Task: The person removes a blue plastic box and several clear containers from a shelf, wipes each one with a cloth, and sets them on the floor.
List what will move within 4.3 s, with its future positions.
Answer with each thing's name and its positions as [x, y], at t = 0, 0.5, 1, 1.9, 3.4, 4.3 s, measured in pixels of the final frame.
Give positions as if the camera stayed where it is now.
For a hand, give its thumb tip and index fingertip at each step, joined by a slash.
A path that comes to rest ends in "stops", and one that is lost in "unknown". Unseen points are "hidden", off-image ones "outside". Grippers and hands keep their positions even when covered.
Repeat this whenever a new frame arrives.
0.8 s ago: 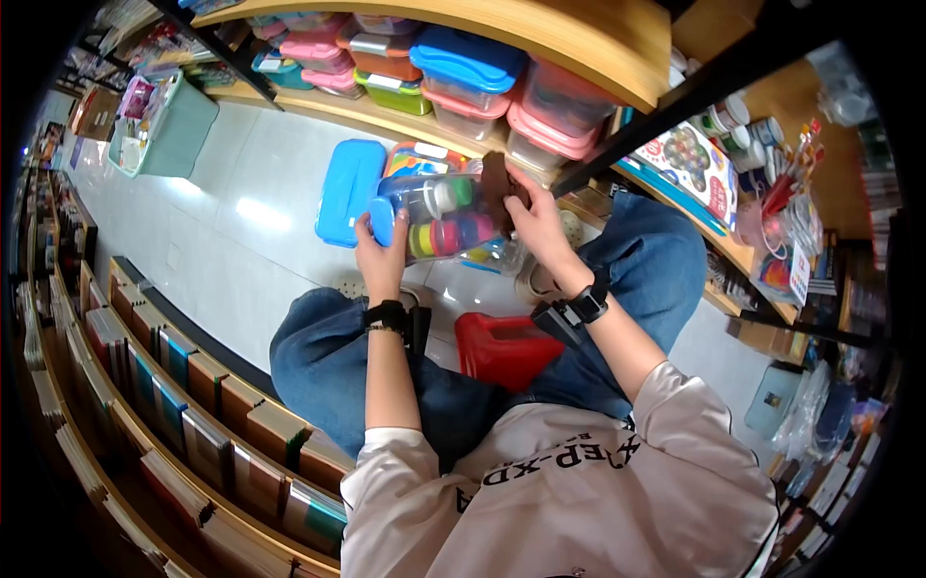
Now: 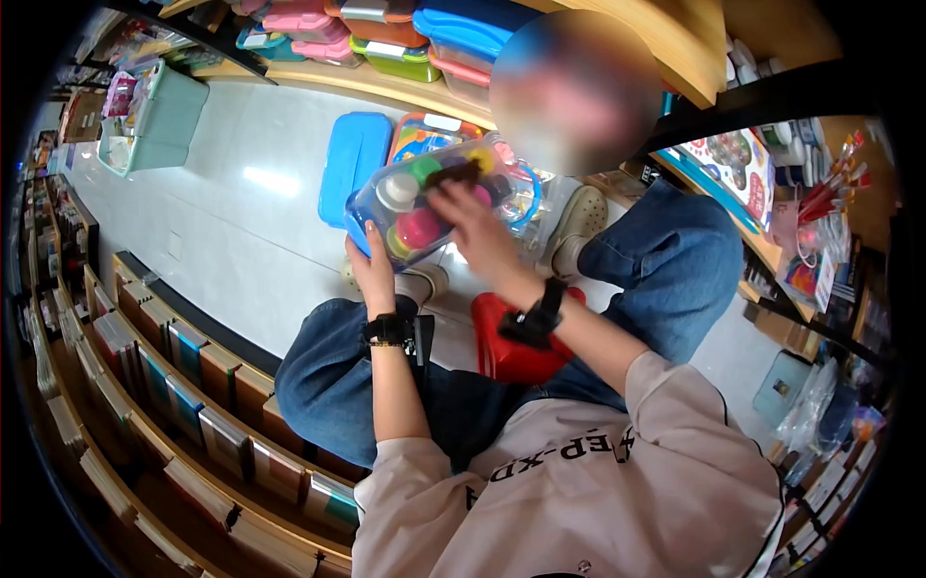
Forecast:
clear box of colorful tubs with blue lid: [430, 204] [431, 205] [532, 262] [442, 201] [342, 161] outside
brown cloth: [453, 175] [530, 210] [562, 304] [507, 286] [526, 264] outside
left hand: [369, 222]/[362, 221] [369, 229]/[365, 228] [522, 270]/[486, 222] [435, 238]/[406, 218] [342, 206]/[357, 210] outside
right hand: [462, 222]/[441, 190] [538, 211]/[530, 184] [577, 284]/[574, 237] [517, 267]/[500, 223] [536, 254]/[518, 236] unknown

